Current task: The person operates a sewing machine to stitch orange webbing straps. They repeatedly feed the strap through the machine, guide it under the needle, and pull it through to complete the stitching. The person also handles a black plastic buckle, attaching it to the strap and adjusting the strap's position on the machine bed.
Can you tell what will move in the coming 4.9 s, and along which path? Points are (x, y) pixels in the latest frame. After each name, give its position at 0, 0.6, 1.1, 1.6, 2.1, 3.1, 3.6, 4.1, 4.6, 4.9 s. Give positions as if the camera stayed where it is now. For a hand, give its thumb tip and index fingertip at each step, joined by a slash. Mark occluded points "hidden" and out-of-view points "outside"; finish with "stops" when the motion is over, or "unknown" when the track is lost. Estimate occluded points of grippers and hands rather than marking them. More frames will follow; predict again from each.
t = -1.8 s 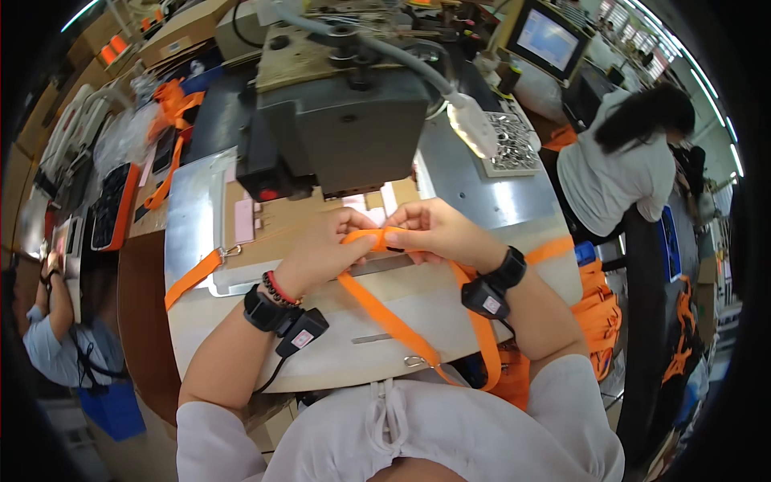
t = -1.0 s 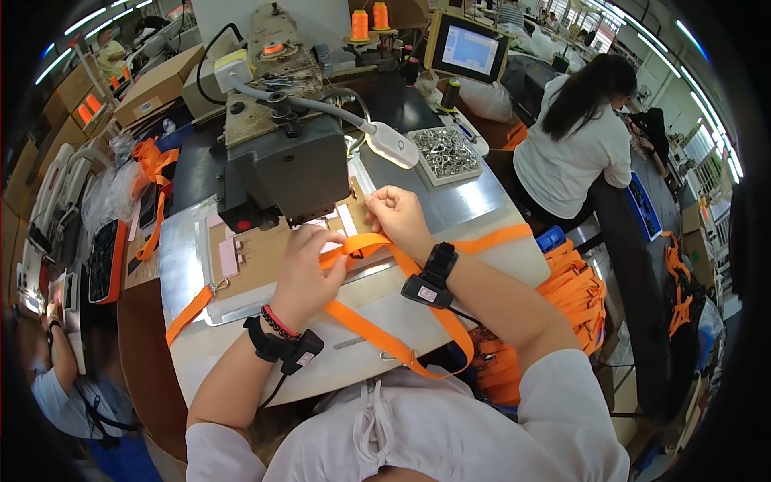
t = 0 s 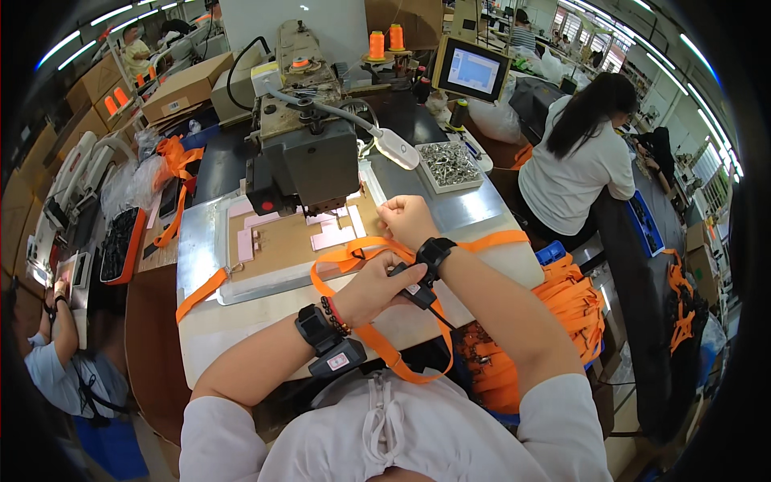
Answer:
left hand: (419, 267)/(417, 272) (419, 274)/(410, 271) (425, 271)/(416, 273) (429, 268)/(431, 264) (432, 262)/(439, 276) (446, 253)/(442, 246) (458, 257)/(440, 241) (467, 267)/(449, 268) (487, 228)/(477, 225) (422, 226)/(424, 213)
right hand: (378, 210)/(380, 217) (381, 192)/(383, 198) (370, 200)/(375, 203) (364, 198)/(368, 201) (371, 198)/(369, 195) (378, 234)/(380, 237) (387, 215)/(385, 216) (409, 205)/(407, 210) (400, 210)/(402, 215) (390, 183)/(390, 192)

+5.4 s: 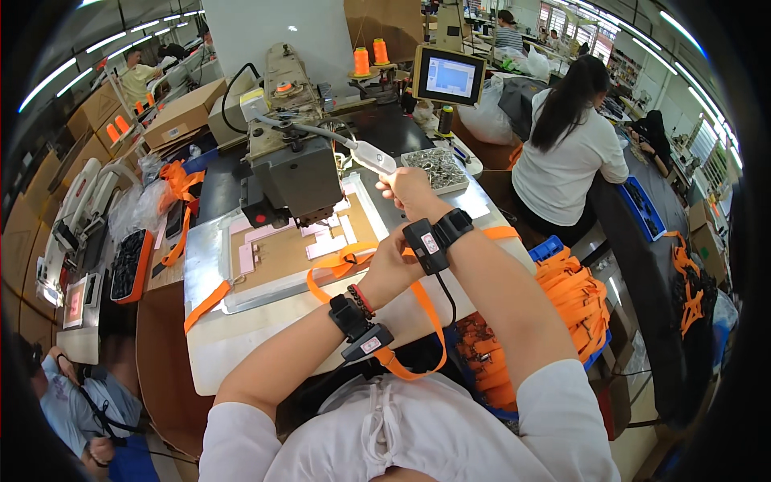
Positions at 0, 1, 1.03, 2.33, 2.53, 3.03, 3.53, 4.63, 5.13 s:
left hand: (434, 262)/(427, 230) (430, 285)/(443, 270) (419, 282)/(432, 269) (261, 224)/(259, 221) (276, 229)/(275, 227) (389, 333)/(387, 321) (429, 389)/(413, 382) (426, 403)/(423, 381) (426, 431)/(428, 409)
right hand: (381, 178)/(378, 178) (372, 201)/(373, 208) (375, 206)/(376, 211) (287, 344)/(268, 338) (300, 324)/(280, 327) (291, 301)/(288, 305) (287, 381)/(289, 366) (286, 375)/(287, 366) (282, 400)/(272, 400)

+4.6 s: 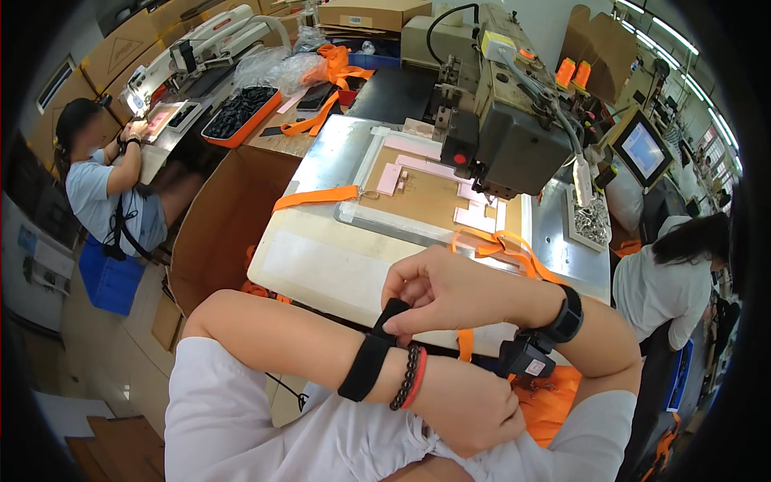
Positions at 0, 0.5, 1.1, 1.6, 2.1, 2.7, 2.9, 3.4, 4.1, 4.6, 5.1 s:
left hand: (484, 423)/(502, 405) (473, 450)/(494, 433) (485, 443)/(488, 429) (495, 440)/(495, 436) (508, 403)/(512, 410) (500, 416)/(499, 404) (500, 414)/(500, 401) (520, 402)/(521, 401) (460, 151)/(471, 151) (451, 161)/(459, 158) (428, 209)/(437, 211)
right hand: (393, 330)/(394, 319) (380, 357)/(361, 348) (396, 336)/(371, 327) (380, 304)/(374, 295) (379, 301)/(364, 283) (378, 312)/(370, 297) (384, 315)/(372, 303) (398, 317)/(369, 306) (378, 289)/(368, 269) (366, 301)/(376, 295) (503, 242)/(496, 238)

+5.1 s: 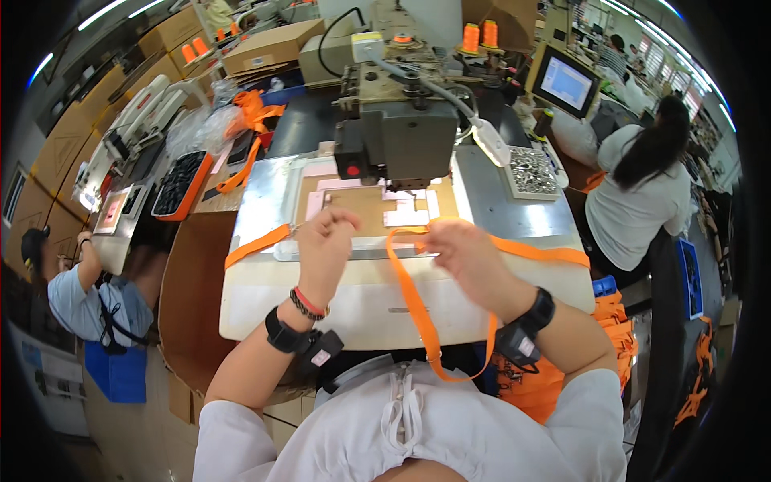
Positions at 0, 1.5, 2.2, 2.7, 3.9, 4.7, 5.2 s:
orange webbing strap with black buckle: (420, 240) (429, 244) (429, 231) (426, 228) (427, 212) (423, 215) (426, 226)
left hand: (351, 225)/(361, 224) (418, 254)/(416, 251) (417, 235)/(414, 234) (414, 232)/(417, 229) (417, 229)/(420, 222) (409, 226)/(413, 224) (410, 231)/(404, 217)
right hand: (435, 231)/(429, 229) (438, 247)/(427, 237) (434, 238)/(427, 223) (430, 227)/(430, 216) (429, 229)/(434, 228) (433, 237)/(425, 212) (429, 239)/(431, 223)

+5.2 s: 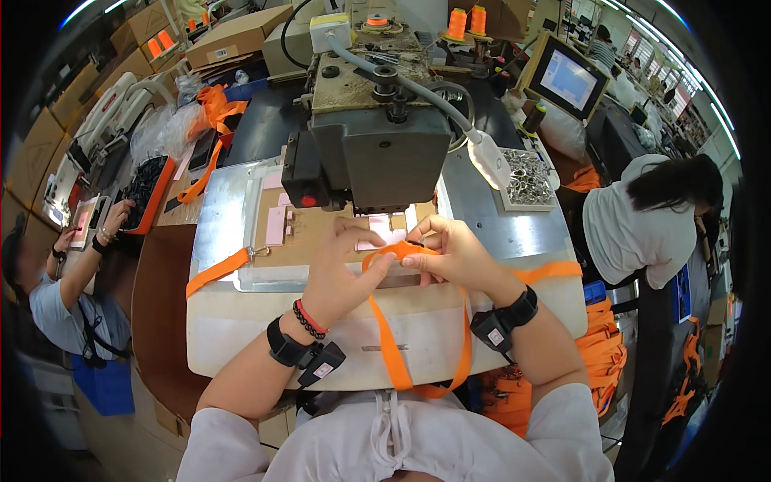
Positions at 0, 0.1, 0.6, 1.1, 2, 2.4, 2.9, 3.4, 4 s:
orange webbing strap with black buckle: (404, 249) (403, 250) (410, 251) (414, 246) (406, 248) (425, 232) (407, 227) (413, 246) (406, 255)
left hand: (384, 256)/(378, 241) (388, 264)/(386, 250) (390, 259)/(395, 248) (394, 262)/(400, 246) (387, 256)/(389, 248) (400, 274)/(397, 266) (299, 256)/(292, 223) (396, 243)/(393, 263) (393, 250)/(396, 255)
right hand: (407, 264)/(410, 242) (404, 261)/(411, 243) (400, 259)/(410, 251) (400, 250)/(408, 242) (401, 260)/(403, 230) (417, 240)/(416, 217) (420, 234)/(417, 225) (405, 252)/(405, 226) (406, 268)/(395, 235)

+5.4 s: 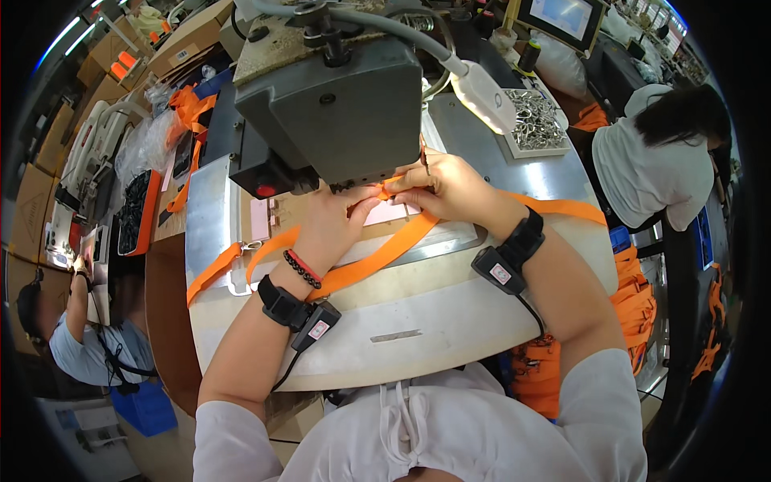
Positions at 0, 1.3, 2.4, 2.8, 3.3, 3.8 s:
left hand: (371, 202)/(370, 194) (352, 218)/(357, 208) (361, 232)/(369, 215) (358, 217)/(373, 201) stops
right hand: (400, 202)/(392, 191) (416, 202)/(401, 188) stops

